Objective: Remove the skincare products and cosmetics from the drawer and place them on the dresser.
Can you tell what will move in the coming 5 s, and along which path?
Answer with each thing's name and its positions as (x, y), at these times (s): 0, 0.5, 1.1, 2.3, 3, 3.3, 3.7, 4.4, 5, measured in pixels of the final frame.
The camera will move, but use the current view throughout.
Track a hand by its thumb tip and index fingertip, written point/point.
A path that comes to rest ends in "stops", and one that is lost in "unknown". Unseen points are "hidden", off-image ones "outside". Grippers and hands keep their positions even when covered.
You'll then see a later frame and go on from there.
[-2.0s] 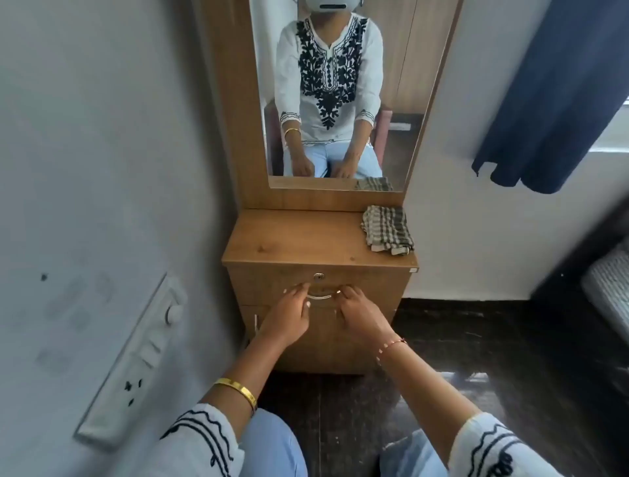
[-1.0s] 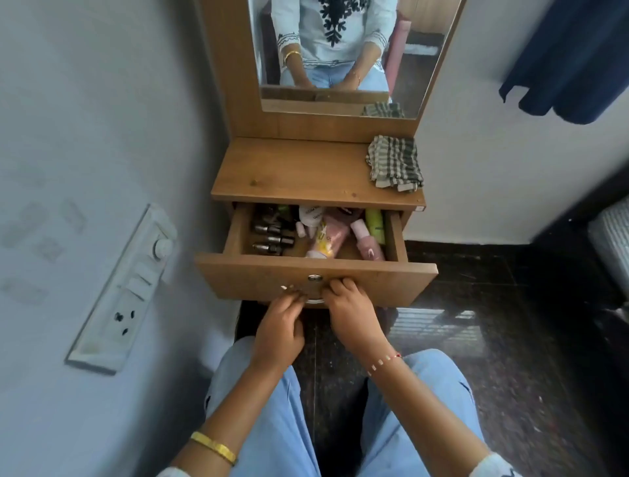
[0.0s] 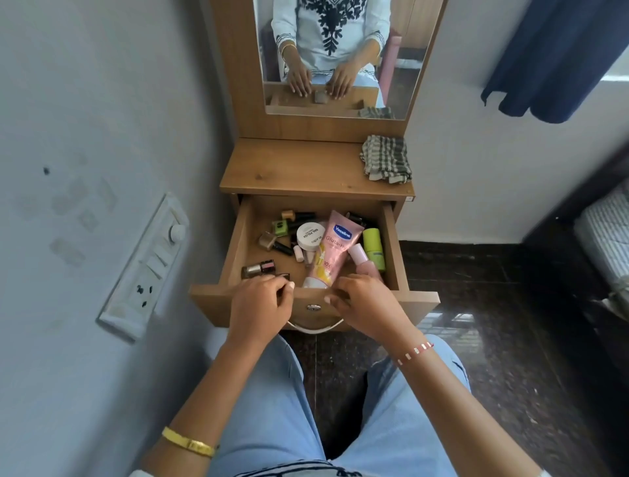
pink Vaseline tube: (332, 249) (332, 249) (335, 258) (268, 163) (268, 153) (266, 149) (257, 152) (255, 160) (255, 160)
small pink bottle: (365, 264) (365, 264) (360, 271) (311, 174) (297, 168) (290, 156) (285, 156) stops
left hand: (290, 280)/(288, 291) (287, 291)/(284, 308) (328, 272)/(315, 271) (266, 160)/(261, 178) (276, 174)/(265, 155) (270, 172)/(260, 150) (256, 173)/(247, 150) (303, 216)/(301, 195) (302, 245)/(302, 230)
right hand: (325, 292)/(332, 289) (324, 308)/(330, 303) (358, 268)/(364, 262) (305, 164)/(313, 166) (301, 170)/(299, 164) (288, 166)/(291, 150) (283, 166)/(286, 149) (337, 206)/(336, 198) (325, 244)/(334, 234)

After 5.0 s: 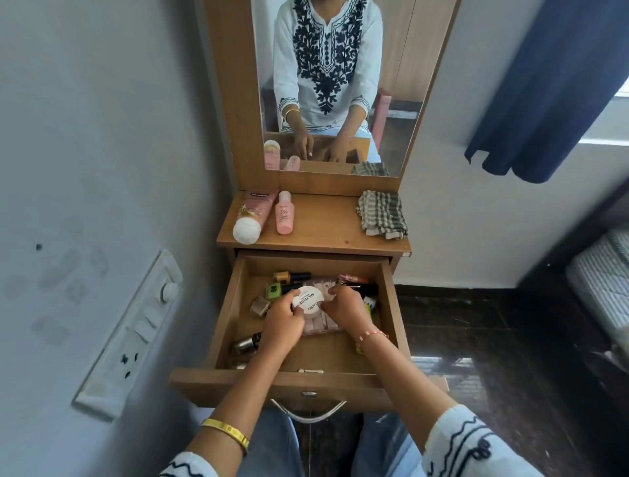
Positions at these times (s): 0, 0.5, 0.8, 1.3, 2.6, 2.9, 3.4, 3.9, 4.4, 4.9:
round white jar: (308, 300) (305, 299) (305, 295) (302, 302) (313, 237) (311, 233) (310, 232) (310, 219) (309, 197) (309, 198)
lime green bottle: (365, 320) (365, 320) (365, 320) (364, 332) (347, 226) (342, 218) (342, 217) (336, 206) (333, 186) (333, 187)
left hand: (299, 303)/(299, 286) (298, 308)/(294, 288) (295, 299)/(287, 285) (296, 301)/(293, 298) (309, 239)/(298, 234) (315, 233)/(296, 224) (317, 237)/(293, 217) (317, 239)/(318, 215) (316, 213)/(314, 191) (315, 227)/(319, 205)
right hand: (322, 300)/(331, 288) (311, 303)/(322, 307) (310, 298)/(322, 293) (360, 302)/(361, 295) (336, 236)/(355, 214) (337, 231)/(351, 210) (339, 234)/(351, 211) (335, 221)/(344, 204) (334, 199)/(338, 194) (342, 210)/(344, 193)

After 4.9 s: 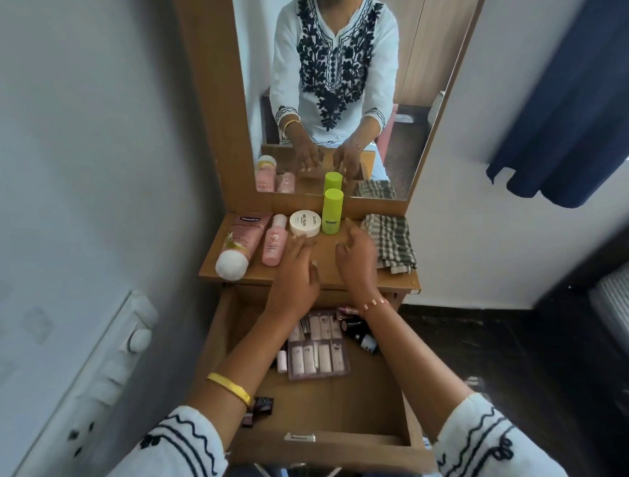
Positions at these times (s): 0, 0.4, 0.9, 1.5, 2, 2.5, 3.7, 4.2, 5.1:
clear box of artificial nails: (317, 345) (317, 345) (316, 348) (311, 355) (312, 367) (319, 367) (323, 277) (322, 265) (322, 267)
black nail polish with white label: (366, 340) (366, 340) (366, 340) (366, 340) (366, 340) (366, 340) (366, 340) (366, 340) (370, 418)
left hand: (310, 261)/(315, 235) (293, 329)/(295, 309) (290, 356)/(291, 340) (287, 355)/(278, 337) (277, 368)/(280, 362) (287, 368)/(290, 376) (316, 299)/(305, 271) (301, 283)/(294, 268) (309, 359)/(315, 349)
right hand: (342, 242)/(344, 221) (337, 335)/(334, 326) (331, 368)/(336, 360) (330, 356)/(336, 360) (329, 362)/(338, 362) (330, 357)/(334, 355) (340, 287)/(348, 272) (334, 289)/(339, 266) (355, 428)/(349, 414)

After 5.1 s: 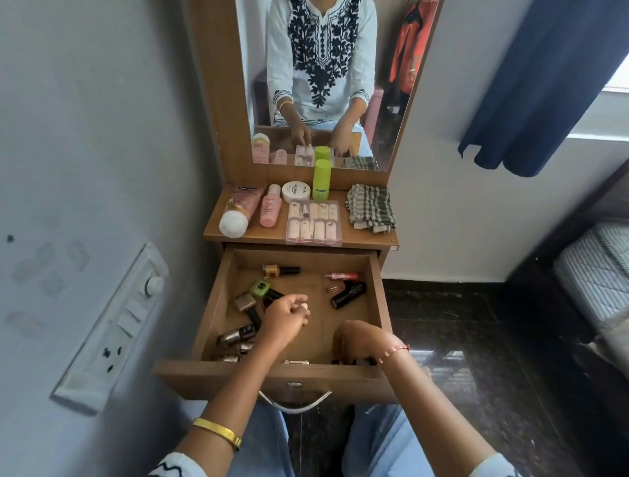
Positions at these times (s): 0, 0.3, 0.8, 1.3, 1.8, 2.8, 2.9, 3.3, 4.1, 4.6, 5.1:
black nail polish with white label: (356, 361) (341, 344) (315, 314) (299, 303) (297, 303) (295, 207) (297, 203) (296, 188) stops
black cosmetic tube: (348, 295) (348, 295) (348, 295) (339, 300) (331, 303) (321, 198) (319, 194) (312, 193) (307, 185) stops
left hand: (302, 303)/(308, 297) (299, 306)/(307, 303) (316, 319)/(319, 311) (305, 309)/(297, 299) (302, 310)/(293, 295) (298, 216)/(296, 201) (299, 211)/(299, 197) (297, 195)/(290, 180) (294, 187)/(297, 182) (285, 201)/(288, 184) (262, 252)/(266, 238)
right hand: (343, 359)/(338, 351) (332, 357)/(340, 350) (317, 303)/(320, 297) (338, 297)/(335, 287) (331, 305)/(328, 289) (318, 197)/(324, 187) (315, 200)/(322, 186) (312, 201)/(321, 191) (315, 197)/(310, 194) (314, 203)/(316, 191) (313, 249)/(309, 243)

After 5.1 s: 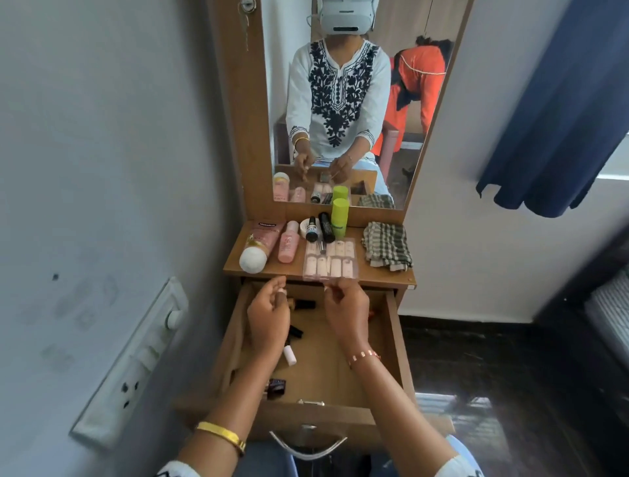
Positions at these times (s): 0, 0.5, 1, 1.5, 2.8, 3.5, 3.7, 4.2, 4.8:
dark nail polish with white cap: (288, 352) (284, 349) (287, 340) (273, 331) (290, 253) stops
green nail polish with black cap: (294, 331) (294, 331) (294, 331) (285, 331) (321, 256) (303, 233) (302, 232) stops
left hand: (278, 290)/(283, 276) (260, 327)/(268, 316) (280, 347)/(286, 326) (279, 339)/(272, 327) (298, 263)/(287, 248) (294, 258)/(294, 248) (293, 254)/(292, 244) (274, 272)/(277, 258) (259, 324)/(269, 316)
right hand: (328, 288)/(324, 282) (287, 352)/(294, 347) (287, 337)/(291, 341) (293, 330)/(294, 331) (326, 238)/(327, 234) (304, 229)/(304, 226) (302, 230)/(302, 224) (310, 241)/(306, 233) (280, 354)/(281, 347)

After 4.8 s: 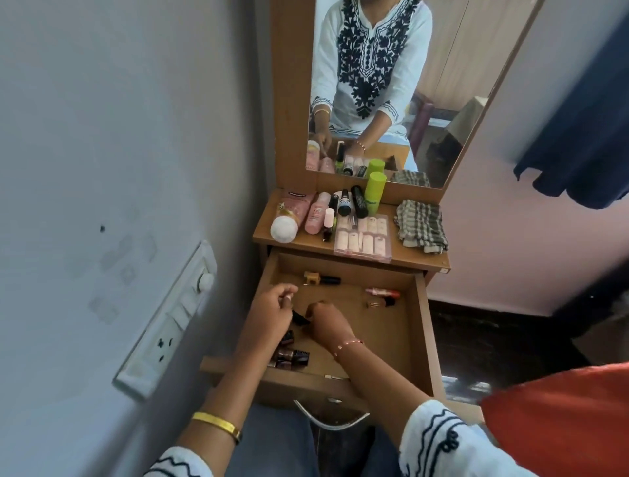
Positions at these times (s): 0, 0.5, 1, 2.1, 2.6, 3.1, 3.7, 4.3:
beige nail polish with black cap: (299, 319) (299, 309) (294, 298) (310, 276) (359, 218) (382, 205) (380, 201) (381, 198)
yellow nail polish with black cap: (318, 279) (318, 279) (317, 279) (334, 277) (382, 214) (393, 199) (387, 200) hidden
left hand: (288, 293)/(298, 287) (299, 305)/(304, 305) (300, 301)/(289, 290) (315, 276)/(310, 265) (362, 220)/(360, 213) (379, 211)/(382, 208) (378, 205)/(380, 204) (379, 204)/(380, 206)
right hand: (305, 324)/(306, 318) (302, 292)/(306, 295) (322, 286)/(320, 283) (341, 264)/(340, 261) (394, 198)/(395, 202) (397, 189)/(399, 190) (392, 192)/(391, 191) (390, 195)/(379, 187)

